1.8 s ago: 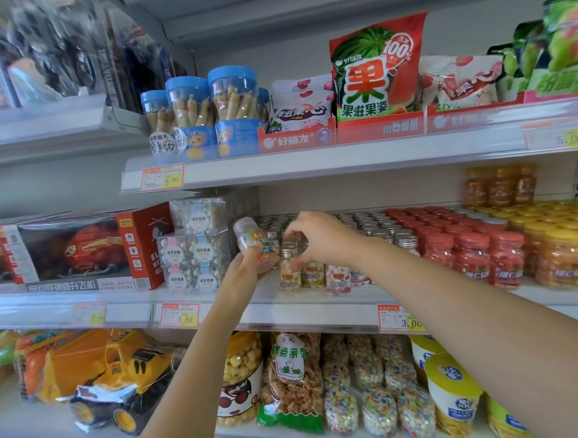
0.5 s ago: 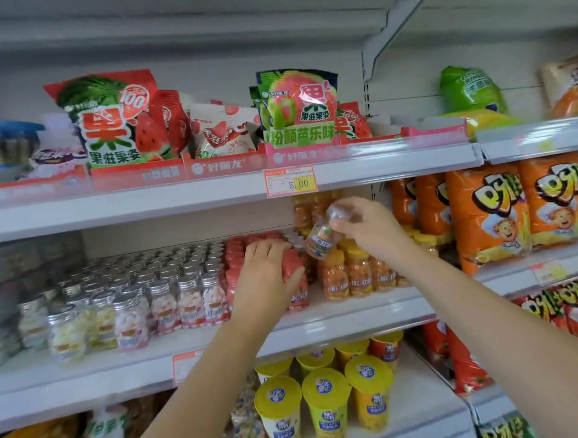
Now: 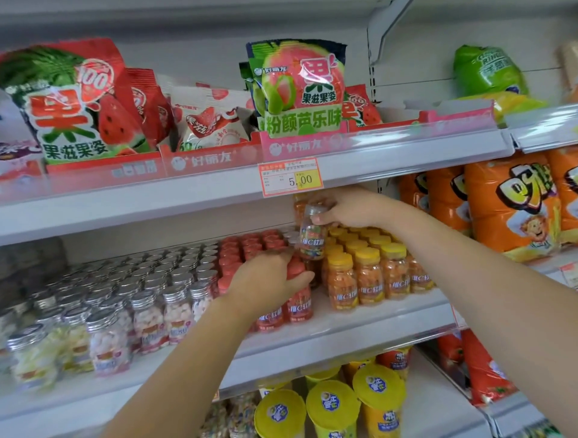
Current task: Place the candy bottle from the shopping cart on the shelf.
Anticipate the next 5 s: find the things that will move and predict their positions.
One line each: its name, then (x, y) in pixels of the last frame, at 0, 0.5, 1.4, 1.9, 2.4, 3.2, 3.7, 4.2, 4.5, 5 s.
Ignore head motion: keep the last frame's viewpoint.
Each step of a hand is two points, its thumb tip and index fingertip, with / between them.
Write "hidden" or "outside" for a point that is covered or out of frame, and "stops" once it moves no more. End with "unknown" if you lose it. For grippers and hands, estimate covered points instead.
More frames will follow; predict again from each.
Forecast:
grey-lidded gummy jar: (312, 233) (314, 244) (317, 275) (318, 271) stops
left hand: (312, 268)/(298, 252) (312, 267)/(295, 258) (312, 267)/(294, 259) (348, 285)/(337, 301) (364, 287)/(345, 301) (374, 287)/(344, 302) (437, 292)/(437, 272) (431, 283)/(423, 276) (367, 286)/(348, 307) (382, 338)/(369, 370)
right hand: (309, 221)/(304, 201) (309, 228)/(307, 218) (306, 254)/(304, 239) (457, 223)/(455, 227) (441, 220)/(434, 238) (445, 225)/(439, 230) (421, 278)/(451, 243) (442, 271)/(463, 235) (395, 273)/(403, 270) (401, 316)/(419, 322)

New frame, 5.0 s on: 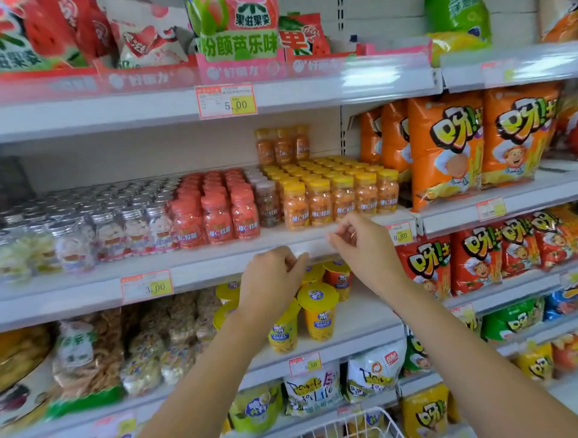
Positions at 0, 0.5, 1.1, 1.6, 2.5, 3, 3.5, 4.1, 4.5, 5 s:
silver-capped yellow candy bottle: hidden outside outside outside (299, 417) (102, 355) outside outside (1, 249) outside
silver-capped yellow candy bottle: hidden outside outside outside (227, 436) outside outside outside outside outside
left hand: (307, 250)/(293, 273) outside outside outside outside/(249, 437) (18, 339)/(50, 335) outside outside outside outside
right hand: (325, 234)/(339, 238) outside outside outside (299, 396)/(289, 386) (119, 325)/(139, 308) outside outside/(19, 221) (37, 231)/(32, 230) outside/(6, 218)

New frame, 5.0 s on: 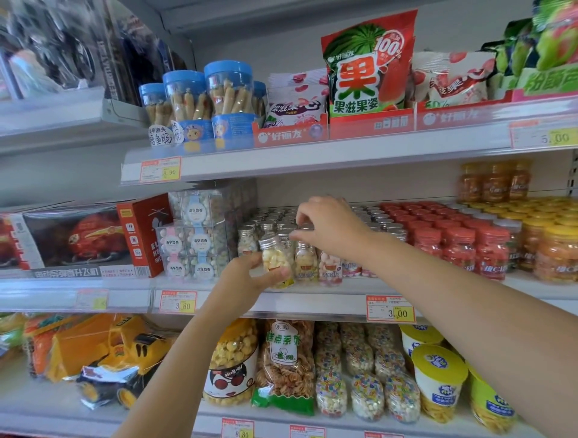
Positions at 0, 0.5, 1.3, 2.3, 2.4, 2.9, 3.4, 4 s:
silver-capped yellow candy bottle: (307, 228) (311, 204) (298, 195) (295, 194) stops
left hand: (300, 266)/(284, 265) (284, 234)/(278, 228) (262, 253)/(259, 277) (260, 254)/(256, 276) (260, 254)/(256, 275) (260, 253)/(256, 276) (299, 285)/(298, 297) outside
right hand: (285, 233)/(298, 225) (303, 198)/(306, 208) (288, 194)/(299, 186) (288, 202)/(299, 194) (287, 201)/(298, 193) (288, 195)/(301, 197) (363, 244)/(369, 249) outside

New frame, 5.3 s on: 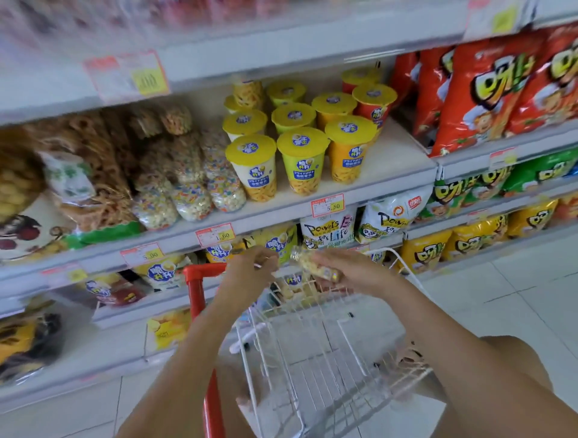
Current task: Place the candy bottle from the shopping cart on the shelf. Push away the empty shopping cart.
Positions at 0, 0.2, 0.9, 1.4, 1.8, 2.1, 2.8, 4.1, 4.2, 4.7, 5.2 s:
silver-capped yellow candy bottle: (316, 266) (225, 183) outside outside outside outside outside outside outside hidden hidden
left hand: (274, 259)/(279, 263) (192, 156)/(192, 190) outside outside outside outside outside (54, 33)/(60, 25) (149, 123)/(147, 154) (218, 322)/(190, 299) (211, 307)/(197, 306)
right hand: (308, 257)/(301, 265) (247, 190)/(243, 189) outside outside outside outside outside outside outside (326, 290)/(331, 287) (290, 335)/(290, 325)

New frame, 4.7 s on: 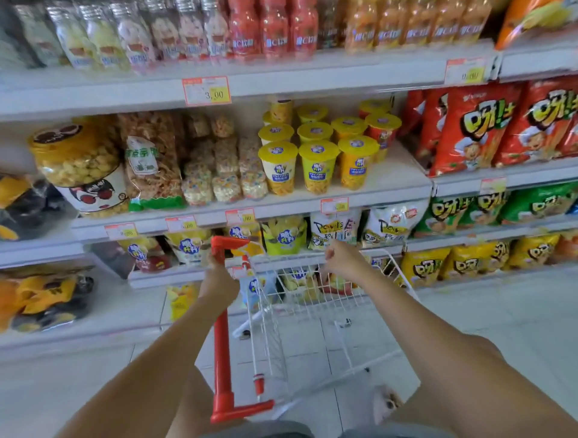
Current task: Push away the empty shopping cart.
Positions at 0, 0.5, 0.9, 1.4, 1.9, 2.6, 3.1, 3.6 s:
white wire shopping cart with red handle: (307, 321) (308, 299) (295, 288) (187, 325) outside outside hidden hidden
left hand: (233, 283)/(214, 263) (230, 271)/(219, 270) (220, 277)/(206, 273) (94, 351)/(85, 337) outside outside unknown
right hand: (323, 268)/(327, 264) (290, 303)/(290, 295) (226, 321)/(228, 331) (118, 398)/(111, 407) outside outside unknown

